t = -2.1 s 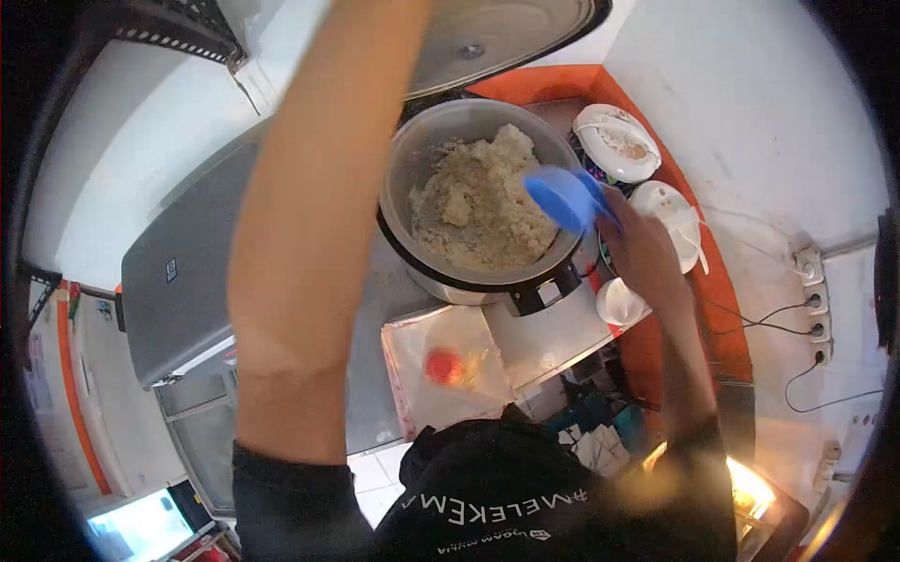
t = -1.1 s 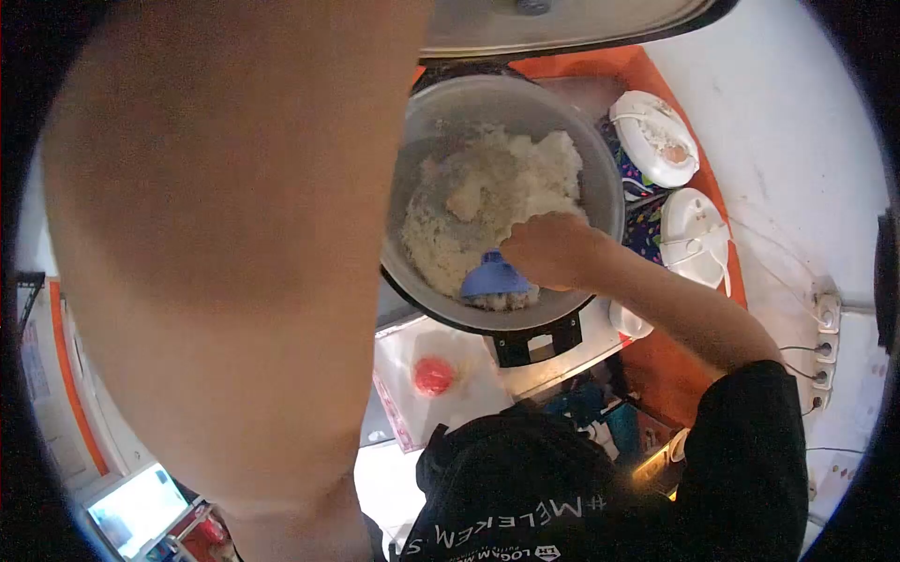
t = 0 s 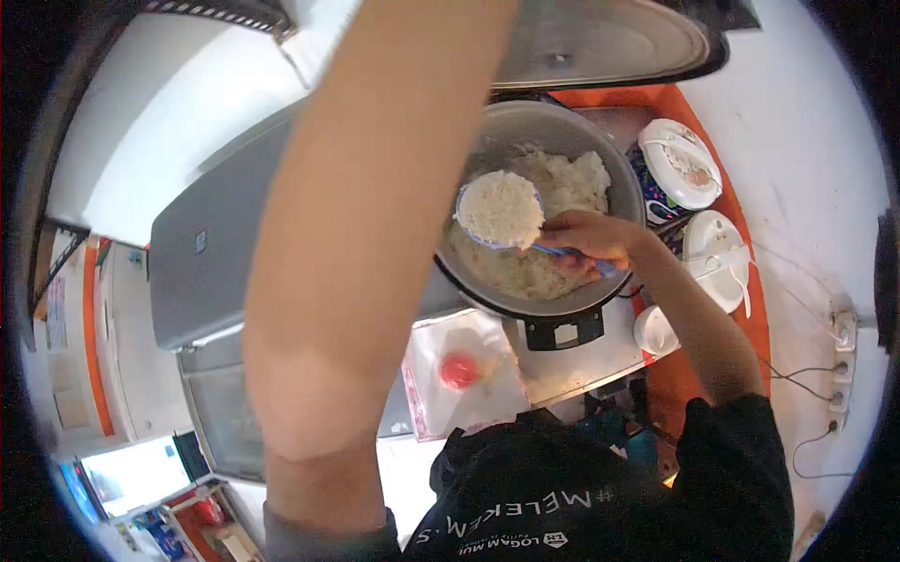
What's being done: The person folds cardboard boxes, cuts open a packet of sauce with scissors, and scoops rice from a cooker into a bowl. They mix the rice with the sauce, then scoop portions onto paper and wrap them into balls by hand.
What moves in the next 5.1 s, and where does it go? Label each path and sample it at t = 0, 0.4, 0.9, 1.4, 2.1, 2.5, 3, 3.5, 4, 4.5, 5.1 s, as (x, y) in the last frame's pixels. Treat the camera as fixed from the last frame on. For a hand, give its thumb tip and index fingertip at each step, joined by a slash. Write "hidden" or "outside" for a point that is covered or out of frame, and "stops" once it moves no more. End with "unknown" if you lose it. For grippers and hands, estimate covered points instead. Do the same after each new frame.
blue plastic rice scoop: (506, 216) (410, 382) (298, 390) (292, 396) (594, 426) (681, 380) (694, 344) (689, 289) (555, 225) (533, 276) (533, 267)
large steel rice cooker lid: (584, 42) (532, 179) (530, 198) (530, 198) (530, 198) (530, 198) (530, 198) (526, 142) (610, 54) (623, 42) (623, 48)
small plastic bag with red contents: (458, 370) (458, 370) (458, 370) (458, 370) (458, 368) (445, 348) (354, 354) stops
pink plastic scoop: hidden (269, 427) (271, 419) (282, 405) (290, 404) stops
yellow rice paddle: hidden (293, 435) (295, 427) (307, 419) (319, 420) stops
left hand: outside (631, 330)/(622, 267) (306, 450)/(288, 442) (306, 444)/(304, 441) (453, 397)/(451, 373) (445, 369)/(434, 339) (440, 351)/(416, 325) (729, 209)/(694, 98) (719, 76)/(666, 30) (704, 89)/(657, 49) (704, 69)/(657, 41)
right hand: (537, 241)/(535, 256) (434, 403)/(438, 403) (310, 399)/(316, 385) (315, 414)/(304, 391) (571, 449)/(563, 445) (660, 407)/(651, 403) (685, 375)/(676, 373) (716, 310)/(719, 282) (582, 218)/(577, 211) (564, 270)/(561, 258) (568, 255)/(575, 254)

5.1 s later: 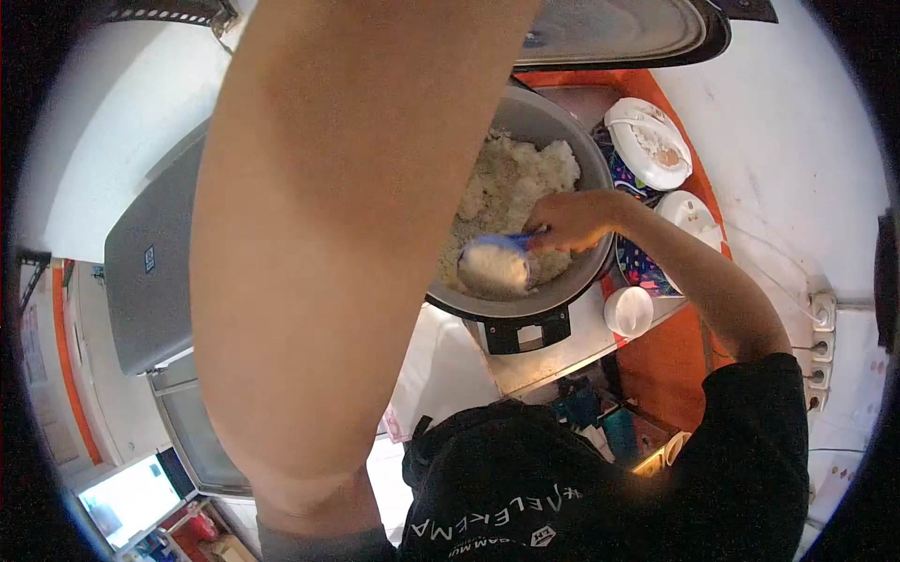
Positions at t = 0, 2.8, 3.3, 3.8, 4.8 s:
blue plastic rice scoop: (498, 261) hidden hidden (457, 262) (453, 247)
large steel rice cooker lid: (598, 25) hidden hidden (497, 39) (525, 35)

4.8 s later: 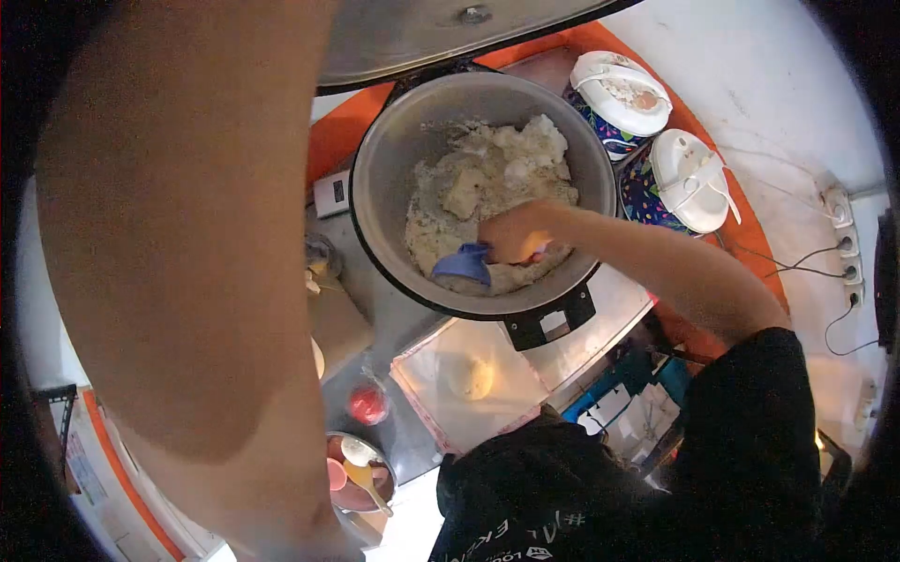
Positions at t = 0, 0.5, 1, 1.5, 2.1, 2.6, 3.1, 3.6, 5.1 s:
blue plastic rice scoop: (464, 264) (469, 273) (486, 187) (635, 316) (569, 319) (578, 309) (574, 311) (572, 317) (569, 319)
large steel rice cooker lid: (464, 25) (472, 15) (471, 6) (490, 178) (486, 193) stops
right hand: (505, 262)/(522, 264) (516, 278)/(518, 265) (545, 202)/(537, 219) (654, 346)/(648, 337) (584, 335)/(584, 325) (588, 335)/(588, 321) (586, 335)/(583, 318) (579, 342)/(581, 328) (518, 419)/(512, 413)

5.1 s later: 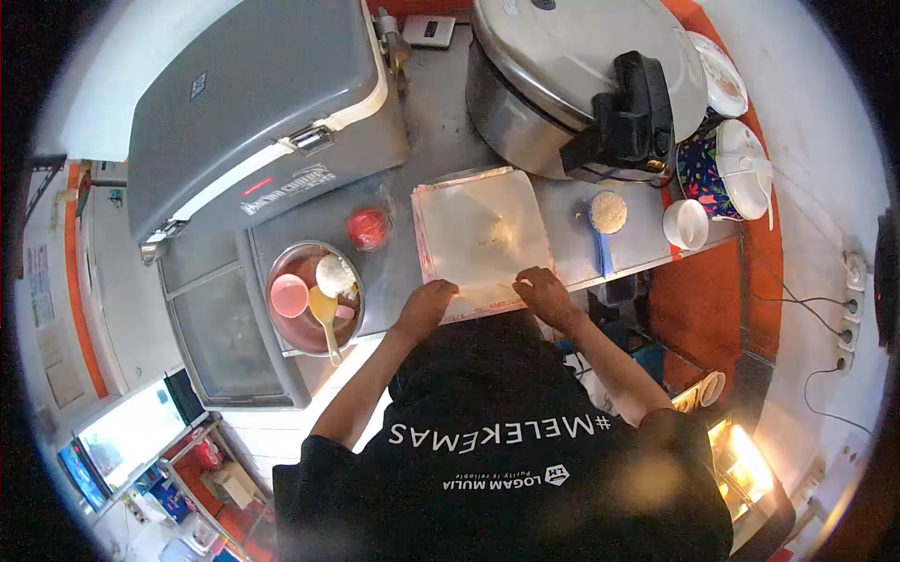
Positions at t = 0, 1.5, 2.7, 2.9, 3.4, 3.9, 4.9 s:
left hand: (450, 300)/(453, 293) (441, 225)/(436, 215) (441, 216)/(440, 206) (471, 204)/(471, 191) (482, 252)/(486, 234) (461, 269)/(460, 248) (465, 245)/(459, 234)
right hand: (522, 295)/(519, 286) (542, 223)/(544, 212) (501, 263)/(478, 231) (500, 262)/(478, 230) (502, 263)/(485, 242) (523, 239)/(510, 219) (515, 230)/(513, 219)

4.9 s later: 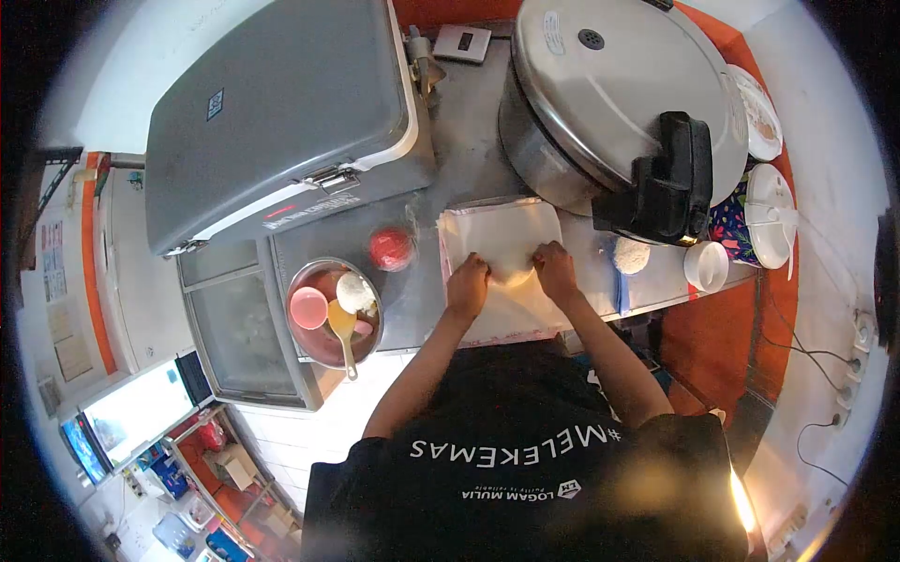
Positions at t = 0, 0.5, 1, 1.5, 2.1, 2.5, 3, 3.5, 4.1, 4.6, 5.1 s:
blue plastic rice scoop: (629, 259) (629, 259) (629, 259) (629, 259) (629, 259) (629, 259) (625, 260) (561, 272) (505, 273) (602, 262) (619, 254)
white rice wrapping paper: (510, 268) (519, 288) (494, 267) (511, 264) (508, 218) (471, 187) (476, 169) stops
left hand: (487, 275)/(482, 264) (495, 297)/(486, 289) (510, 273)/(499, 247) (524, 284)/(533, 252) (500, 198)/(503, 189) (474, 184)/(471, 170) (480, 182)/(468, 155) (493, 340)/(495, 321) (478, 344)/(483, 330) (478, 322)/(480, 316) (468, 259)/(464, 250)
right hand: (538, 262)/(537, 251) (527, 299)/(512, 272) (505, 293)/(500, 241) (526, 277)/(534, 237) (510, 229)/(534, 202) (542, 248)/(551, 231) (617, 282)/(630, 271) (581, 306)/(581, 289) (540, 311)/(521, 288) (610, 306)/(625, 284) (549, 274)/(550, 243)

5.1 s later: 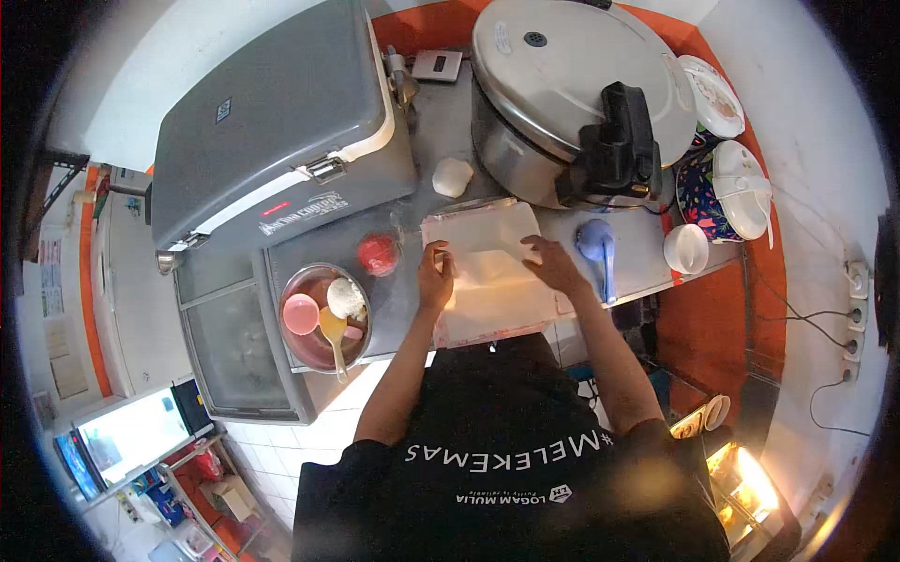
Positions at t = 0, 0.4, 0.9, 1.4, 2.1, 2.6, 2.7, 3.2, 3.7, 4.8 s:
white rice wrapping paper: (492, 274) (484, 272) (484, 276) (485, 274) (493, 260) (490, 271) (492, 269) (486, 257) (489, 268) (472, 285)
left hand: (450, 255)/(445, 246) (444, 262)/(440, 249) (449, 290)/(439, 291) (458, 301)/(442, 288) (481, 246)/(484, 236) (478, 284)/(486, 265) (472, 289)/(478, 270) (460, 254)/(457, 240) (466, 276)/(466, 269) (488, 277)/(479, 262)
right hand: (528, 265)/(526, 236) (497, 282)/(491, 256) (497, 295)/(477, 263) (498, 298)/(476, 265) (499, 293)/(478, 265) (510, 277)/(500, 256) (520, 279)/(510, 254) (516, 240)/(511, 231) (514, 268)/(512, 261) (493, 303)/(466, 257)

